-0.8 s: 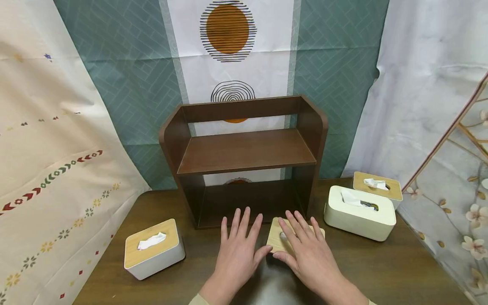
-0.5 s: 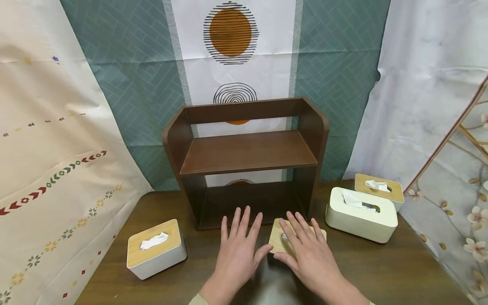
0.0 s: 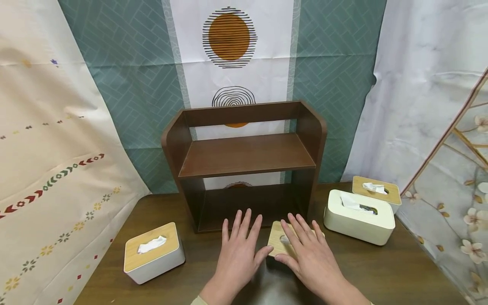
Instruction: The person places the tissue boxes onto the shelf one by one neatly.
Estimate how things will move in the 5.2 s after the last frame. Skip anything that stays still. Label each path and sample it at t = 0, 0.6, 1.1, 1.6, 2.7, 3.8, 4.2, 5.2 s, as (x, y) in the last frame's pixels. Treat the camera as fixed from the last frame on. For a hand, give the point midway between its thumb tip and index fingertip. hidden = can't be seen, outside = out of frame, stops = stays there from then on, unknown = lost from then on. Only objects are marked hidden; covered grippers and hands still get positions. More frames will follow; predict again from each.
black tissue box with wooden lid: (294, 247) (294, 247) (294, 247) (294, 247) (294, 247) (296, 249) (294, 245) (281, 223)
left hand: (264, 233) (272, 234) (279, 237) (282, 241) (282, 247) (281, 250) (277, 247) (263, 230)
right hand: (277, 239) (287, 240) (297, 243) (304, 248) (309, 256) (308, 257) (306, 252) (293, 227)

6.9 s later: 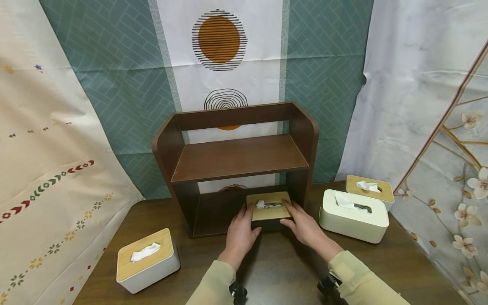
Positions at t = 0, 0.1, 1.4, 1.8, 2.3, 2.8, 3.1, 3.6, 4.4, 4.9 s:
left hand: (254, 216) (255, 216) (253, 215) (253, 215) (253, 216) (246, 217) (246, 217) (238, 218) (220, 223) (204, 229)
right hand: (281, 211) (280, 211) (282, 213) (282, 213) (282, 214) (276, 215) (269, 216) (259, 219) (243, 223) (230, 228)

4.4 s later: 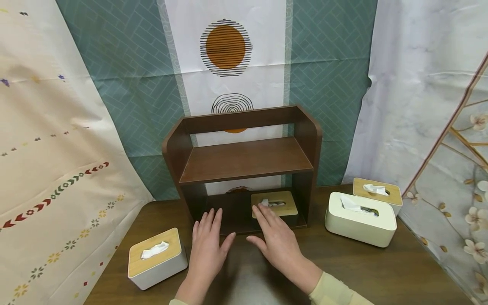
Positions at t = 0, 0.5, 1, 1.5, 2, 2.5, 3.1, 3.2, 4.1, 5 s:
left hand: (225, 223) (210, 229) (192, 235) (169, 239) (146, 248) (135, 256) (138, 260) (138, 261) (141, 266) (144, 264)
right hand: (248, 223) (235, 227) (220, 235) (205, 241) (191, 246) (181, 254) (172, 263) stops

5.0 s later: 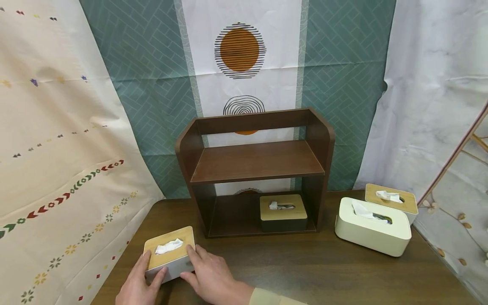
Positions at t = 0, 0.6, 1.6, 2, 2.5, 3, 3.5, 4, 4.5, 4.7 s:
white tissue box with wooden lid: (171, 254) (181, 253) (205, 251) (216, 250) (228, 241) (235, 231) (236, 224) (236, 219) (237, 217) (238, 215)
left hand: (154, 260) (164, 259) (189, 255) (200, 253) (214, 244) (221, 235) (223, 227) (224, 224) (225, 220) (225, 219)
right hand: (182, 260) (192, 261) (216, 261) (226, 260) (240, 251) (247, 239) (247, 230) (247, 225) (251, 220) (251, 218)

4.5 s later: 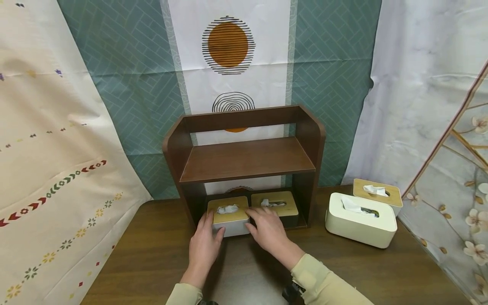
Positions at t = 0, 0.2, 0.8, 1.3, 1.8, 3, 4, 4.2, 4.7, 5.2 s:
left hand: (216, 220) (216, 218) (218, 212) (219, 212) (219, 214) (234, 216) (273, 225) (283, 228) (310, 233) (330, 233)
right hand: (243, 218) (243, 217) (244, 215) (245, 215) (245, 215) (262, 222) (309, 232) (319, 235) (340, 239) (358, 239)

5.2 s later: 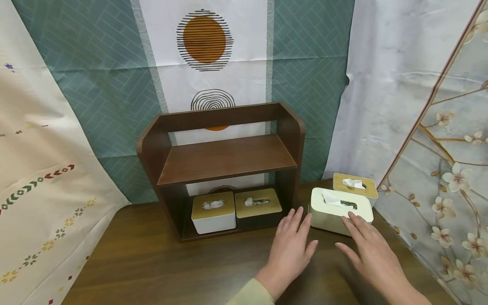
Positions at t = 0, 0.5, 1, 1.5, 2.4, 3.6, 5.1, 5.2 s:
left hand: (312, 228) (323, 224) (324, 218) (322, 216) (324, 216) stops
right hand: (338, 233) (351, 229) (355, 227) (355, 227) (353, 223) (357, 229) (366, 226) (367, 226)

